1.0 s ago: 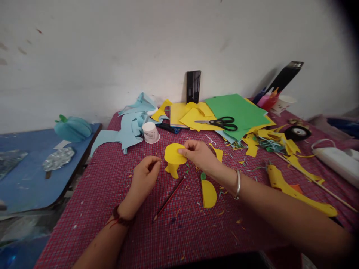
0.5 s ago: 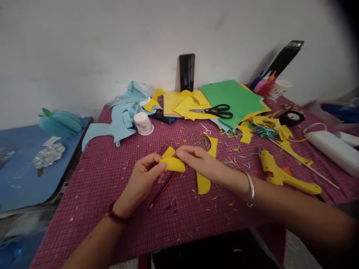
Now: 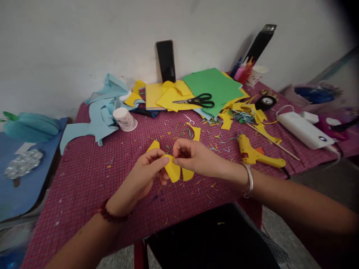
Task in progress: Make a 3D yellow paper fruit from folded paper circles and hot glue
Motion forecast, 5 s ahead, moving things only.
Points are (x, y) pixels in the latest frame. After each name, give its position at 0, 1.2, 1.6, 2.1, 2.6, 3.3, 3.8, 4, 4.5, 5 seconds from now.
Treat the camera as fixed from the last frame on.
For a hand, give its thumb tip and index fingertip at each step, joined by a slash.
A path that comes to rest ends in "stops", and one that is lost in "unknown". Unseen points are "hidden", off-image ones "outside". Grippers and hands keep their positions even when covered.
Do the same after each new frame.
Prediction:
yellow paper circle: (173, 170) (157, 151) stops
left hand: (172, 160)/(167, 162) (174, 172)/(175, 173) (174, 172)/(175, 174) (169, 186)/(182, 176) (175, 185)/(187, 174) (176, 182)/(187, 175) (175, 181)/(187, 175) (173, 181)/(186, 174) (152, 157)/(156, 154) (153, 153)/(147, 142)
right hand: (174, 161)/(178, 158) (194, 166)/(195, 165) (194, 167)/(194, 167) (194, 167)/(194, 167) (195, 167)/(193, 167) (195, 167)/(192, 167) (194, 166)/(191, 166) (196, 166)/(188, 166) (190, 171)/(184, 168) (195, 169)/(189, 167)

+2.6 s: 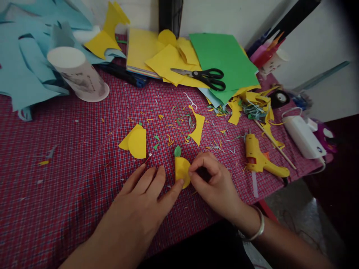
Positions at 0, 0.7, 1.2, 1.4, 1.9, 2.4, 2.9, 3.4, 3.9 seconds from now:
yellow paper circle: (137, 142) (137, 142) (137, 142) (137, 142) (137, 142) (137, 142) (137, 142) (144, 145) (144, 146)
yellow hot glue gun: (259, 159) (259, 159) (259, 159) (259, 159) (259, 159) (259, 159) (259, 159) (255, 157) (303, 155)
left hand: (163, 198)/(181, 181) (164, 196)/(180, 181) (164, 195)/(181, 181) (161, 194)/(179, 180) (128, 156)/(136, 150) (132, 147)/(122, 126) (136, 150)/(130, 130) (134, 150)/(144, 136) (135, 152)/(131, 157)
right hand: (194, 172)/(192, 174) (193, 171)/(191, 173) (191, 170)/(189, 171) (196, 173)/(186, 173) (185, 176)/(178, 172) (195, 178)/(189, 177) (251, 166)/(256, 150) (257, 165)/(259, 148) (315, 155)/(280, 146)

